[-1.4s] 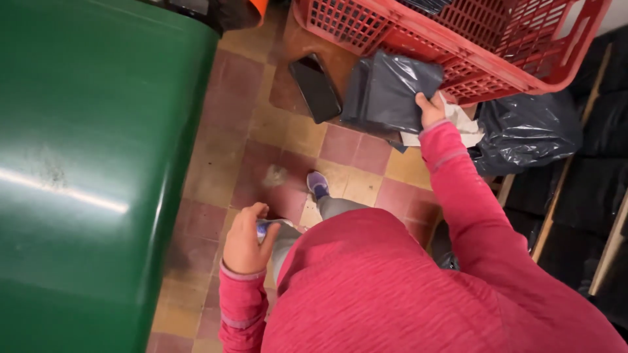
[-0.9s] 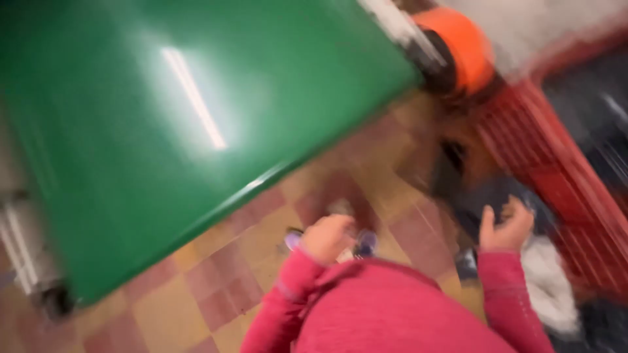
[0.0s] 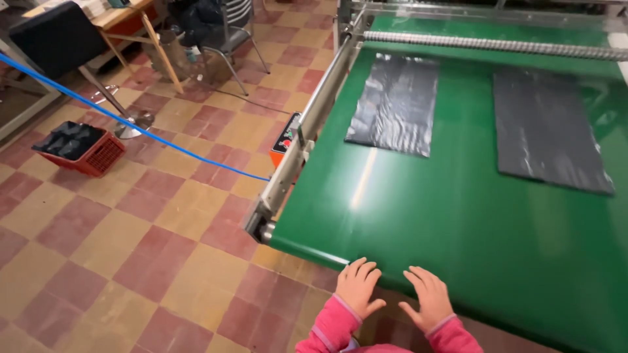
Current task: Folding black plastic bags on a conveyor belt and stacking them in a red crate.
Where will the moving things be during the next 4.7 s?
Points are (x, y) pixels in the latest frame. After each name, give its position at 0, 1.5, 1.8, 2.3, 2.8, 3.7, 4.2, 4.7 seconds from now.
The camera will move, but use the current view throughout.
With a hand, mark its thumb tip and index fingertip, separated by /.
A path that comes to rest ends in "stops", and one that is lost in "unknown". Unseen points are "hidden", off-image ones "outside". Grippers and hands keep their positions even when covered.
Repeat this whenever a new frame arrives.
black plastic bag: (395, 103) (380, 196) (381, 186) (382, 197) (367, 207) (377, 239) (390, 232) (383, 233)
black plastic bag: (546, 127) (546, 127) (546, 127) (546, 127) (546, 127) (546, 127) (546, 127) outside
left hand: (383, 302)/(379, 272) (338, 171)/(336, 171) (341, 167)/(335, 164) (362, 169)/(355, 167) (310, 182)/(335, 194) (361, 239)/(360, 243) (381, 225)/(366, 221) (502, 323)/(522, 316)
right hand: (401, 302)/(406, 273) (416, 183)/(420, 180) (411, 175)/(416, 171) (399, 176)/(403, 172) (390, 231)/(389, 226) (369, 278)/(362, 264) (432, 287)/(435, 270) outside

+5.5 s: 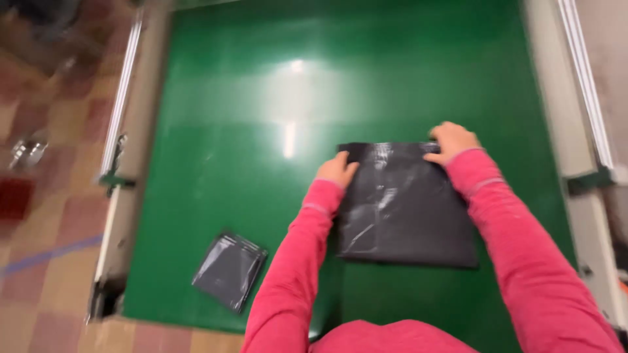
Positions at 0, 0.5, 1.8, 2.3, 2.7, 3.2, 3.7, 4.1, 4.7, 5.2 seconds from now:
black plastic bag: (230, 271) (230, 271) (230, 271) (230, 271) (230, 271) (241, 279) (252, 287) (291, 338) hidden hidden
black plastic bag: (404, 204) (412, 187) (400, 224) (426, 259) (446, 248) (276, 253) (285, 249) (324, 299) outside outside
left hand: (355, 159)/(343, 151) (359, 171)/(384, 180) (407, 235)/(399, 215) (396, 263)/(391, 252) (411, 248)/(398, 237) (221, 272)/(211, 268) (250, 245)/(230, 234) (294, 341)/(291, 322) outside outside
right hand: (426, 155)/(432, 136) (448, 173)/(450, 163) (344, 285)/(343, 272) (442, 288)/(436, 271) (461, 263)/(458, 263) (284, 268)/(292, 250) (265, 270)/(285, 239) (314, 317)/(322, 290) outside outside

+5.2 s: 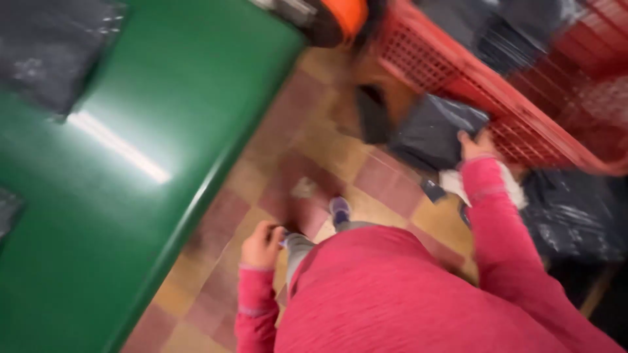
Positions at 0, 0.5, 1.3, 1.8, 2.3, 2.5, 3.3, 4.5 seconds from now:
black plastic bag: (8, 211) (8, 211) (88, 238) (89, 222) (76, 216) (77, 220) (40, 272) (79, 232)
left hand: (276, 226)/(275, 224) (177, 270)/(139, 270) outside outside (25, 216)/(16, 217) outside/(40, 219) (56, 314)/(34, 313) (208, 203)/(189, 170)
right hand: (464, 133)/(478, 130) (242, 231)/(225, 211) (169, 216)/(170, 214) (27, 172)/(24, 165) (30, 175)/(21, 163) (16, 194)/(11, 188) (87, 263)/(65, 266) (247, 167)/(213, 128)

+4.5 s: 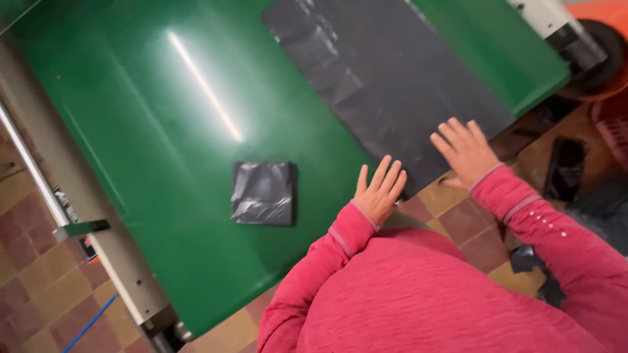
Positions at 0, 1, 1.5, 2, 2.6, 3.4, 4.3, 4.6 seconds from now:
black plastic bag: (388, 83) (355, 83) (362, 89) (372, 92) (402, 106) (387, 119) (293, 194) (417, 213)
left hand: (390, 206)/(395, 171) (283, 64)/(276, 70) (277, 111)/(310, 93) (358, 143)/(337, 121) (377, 95)/(380, 115) (364, 147)/(359, 144) (278, 181)/(265, 173) (386, 205)/(391, 190)
right hand: (440, 184)/(431, 139) (346, 16)/outside (395, 40)/(391, 35) (421, 93)/(418, 90) (415, 151)/(405, 151) (393, 127)/(389, 106) (302, 190)/(310, 145) (402, 203)/(407, 176)

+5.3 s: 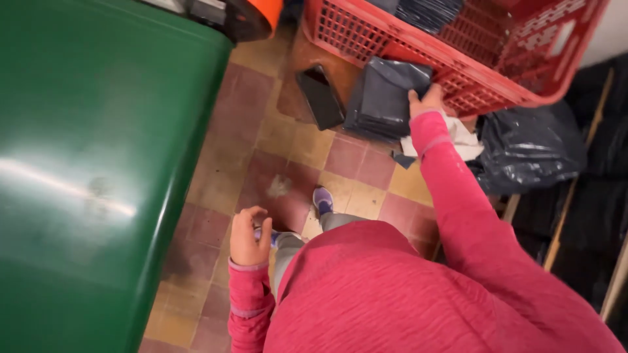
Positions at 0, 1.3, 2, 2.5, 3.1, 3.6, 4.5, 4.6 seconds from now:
black plastic bag: (392, 93) (398, 78) stops
black plastic bag: hidden outside outside (22, 314) (26, 346) outside (55, 311) (16, 333)
left hand: (268, 217)/(263, 210) outside outside outside outside outside (19, 342)/outside (29, 320)/outside
right hand: (414, 90)/(432, 83) (141, 337)/outside outside outside (11, 338)/outside outside (83, 288)/(84, 284) (113, 281)/(102, 268)

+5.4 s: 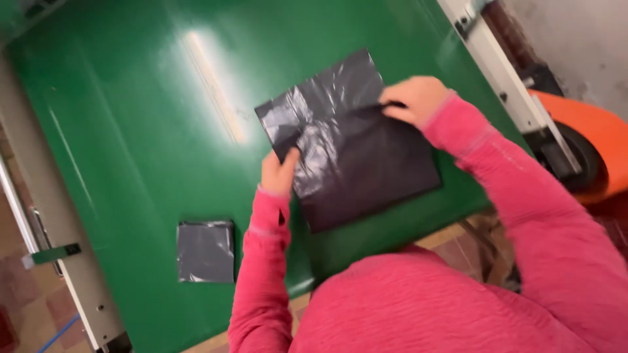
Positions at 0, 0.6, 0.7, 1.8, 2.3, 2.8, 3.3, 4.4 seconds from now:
black plastic bag: (348, 145) (348, 149) (346, 150) (377, 168) (407, 151) (247, 215) (253, 214) (550, 288)
left hand: (298, 153)/(299, 142) (321, 138)/(308, 127) (299, 139)/(309, 132) (348, 161)/(354, 177) (353, 161)/(345, 159) (186, 268)/(173, 262) (231, 233)/(219, 221) (604, 302)/(577, 269)
right hand: (387, 113)/(384, 105) (342, 84)/(339, 74) (342, 91)/(338, 82) (389, 215)/(380, 208) (414, 189)/(419, 188) (241, 251)/(236, 229) (256, 242)/(274, 220) outside

